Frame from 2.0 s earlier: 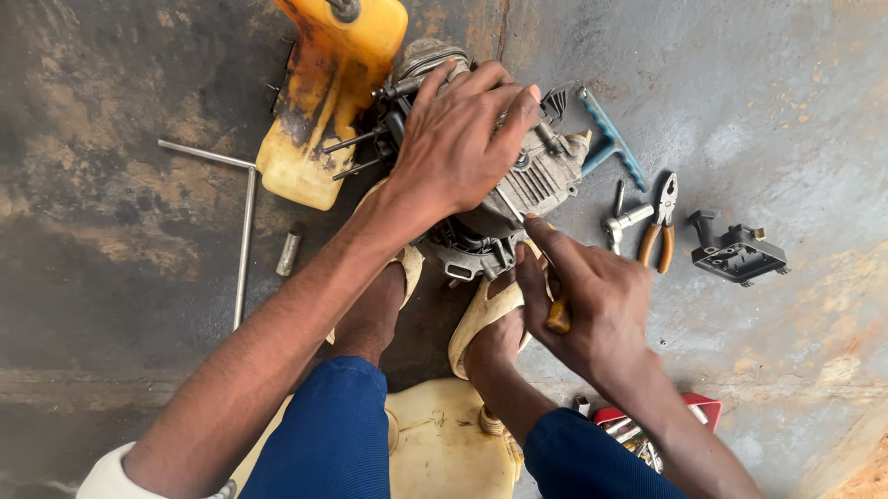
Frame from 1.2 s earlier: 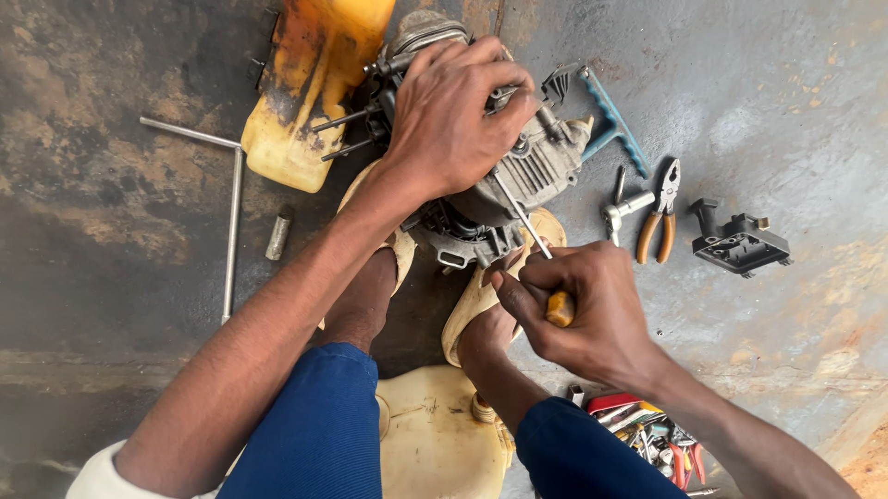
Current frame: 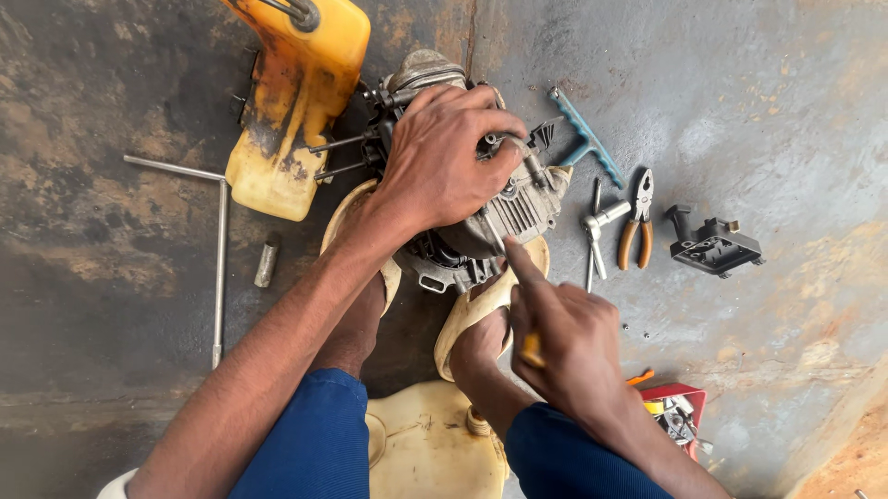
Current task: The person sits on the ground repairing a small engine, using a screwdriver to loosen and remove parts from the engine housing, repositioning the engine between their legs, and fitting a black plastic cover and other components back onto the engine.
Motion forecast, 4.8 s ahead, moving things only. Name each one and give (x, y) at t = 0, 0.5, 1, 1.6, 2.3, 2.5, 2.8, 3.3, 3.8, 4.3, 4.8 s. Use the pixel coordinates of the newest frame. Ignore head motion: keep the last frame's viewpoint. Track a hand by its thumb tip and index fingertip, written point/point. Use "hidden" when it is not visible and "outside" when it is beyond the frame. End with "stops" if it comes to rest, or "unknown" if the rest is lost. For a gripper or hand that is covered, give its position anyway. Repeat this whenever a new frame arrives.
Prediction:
small grey metal engine: (461, 173) (450, 170) (453, 169) (455, 169) (459, 178) (458, 178) (456, 176) (447, 171) (463, 170) (470, 170) (508, 166)
yellow-handled screwdriver: (511, 284) (574, 254) (574, 244) (571, 235) (588, 248) (584, 253) (579, 256) (570, 282) (566, 261) stops
left hand: (511, 148)/(512, 136) (498, 138)/(502, 124) (499, 134)/(502, 124) (502, 138)/(502, 134) (515, 159)/(510, 136) (515, 160)/(509, 138) (511, 160)/(509, 138) (328, 135)/(321, 122) (363, 171)/(362, 159) (377, 171)/(381, 167) (432, 141)/(441, 130)
right hand: (519, 319)/(509, 247) (569, 251)/(563, 210) (565, 240)/(562, 202) (570, 233)/(561, 199) (578, 236)/(578, 226) (575, 240)/(576, 230) (569, 250)/(574, 238) (555, 273)/(562, 250) (530, 257)/(582, 184) (493, 248)/(541, 144) (556, 238)/(599, 149)

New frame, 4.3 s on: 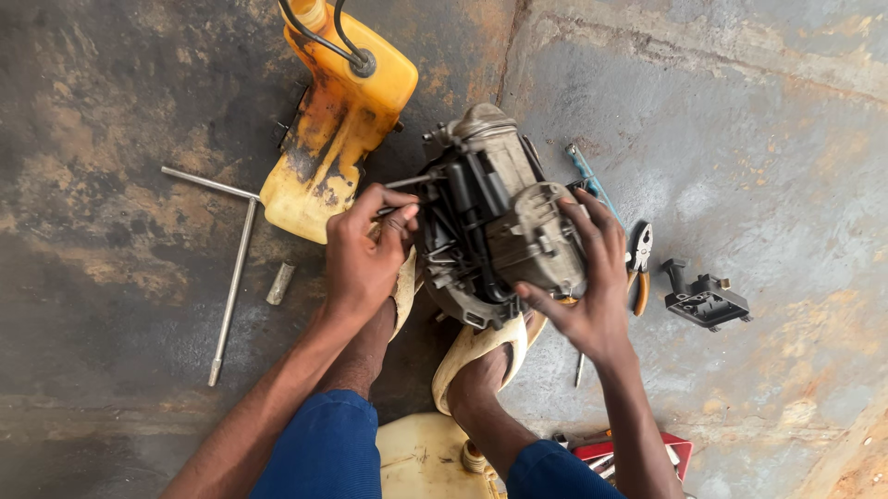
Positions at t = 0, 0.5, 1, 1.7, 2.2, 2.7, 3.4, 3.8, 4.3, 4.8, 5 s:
small grey metal engine: (495, 215) (531, 215) (558, 216) (551, 235) (547, 238) (532, 216) stops
black plastic cover: (706, 301) (706, 301) (706, 301) (706, 301) (716, 304) (582, 315) (573, 296) (586, 299) (590, 298) (590, 286) (582, 281)
left hand: (409, 208)/(414, 205) (470, 187)/(481, 179) (553, 181)/(577, 165) (519, 248)/(534, 190) (517, 265)/(532, 197) (553, 355)/(569, 265) (533, 302)/(557, 229) (547, 306)/(571, 238) (548, 303)/(569, 242) (549, 304)/(565, 242) (547, 293)/(565, 233)
right hand: (513, 289)/(566, 198) (572, 285)/(613, 206) (561, 297)/(606, 240) (672, 307)/(714, 269) (721, 328)/(728, 314) (577, 371)/(585, 315) (588, 340)/(641, 288) (594, 340)/(648, 290) (608, 332)/(651, 291) (616, 318)/(652, 284) (612, 303)/(639, 277)

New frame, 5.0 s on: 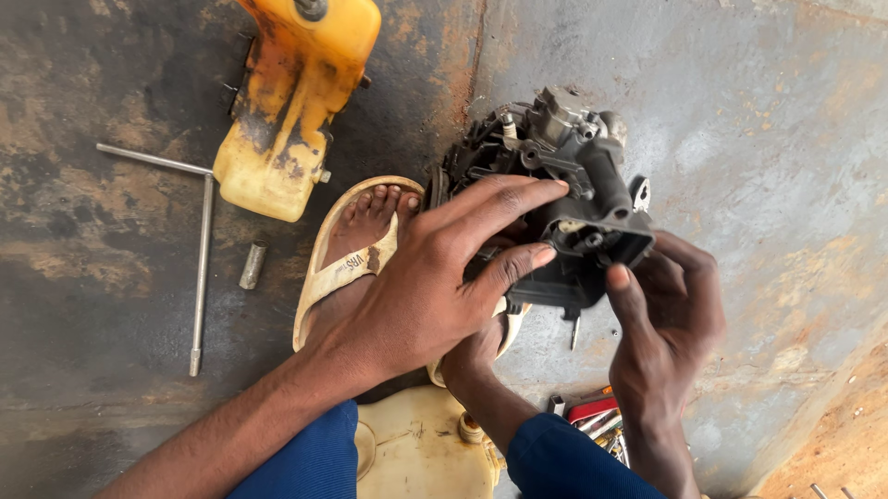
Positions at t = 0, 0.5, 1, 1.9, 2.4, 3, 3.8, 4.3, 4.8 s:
small grey metal engine: (524, 166) (524, 166) (524, 166) (513, 194) (509, 205) (511, 182) stops
black plastic cover: (586, 247) (586, 240) (578, 242) (574, 247) (565, 265) stops
left hand: (547, 264)/(565, 194) (549, 283)/(591, 193) (479, 309)/(514, 212) (468, 303)/(481, 256) (453, 304)/(478, 265) (474, 332)/(488, 245) (523, 336)/(550, 209) stops
right hand: (617, 268)/(646, 237) (605, 259)/(637, 226) (628, 273)/(637, 248) (630, 283)/(620, 246) (606, 336)/(609, 305) (577, 353)/(604, 324) (610, 326)/(657, 308) (608, 350)/(620, 328) (606, 321)/(615, 310)

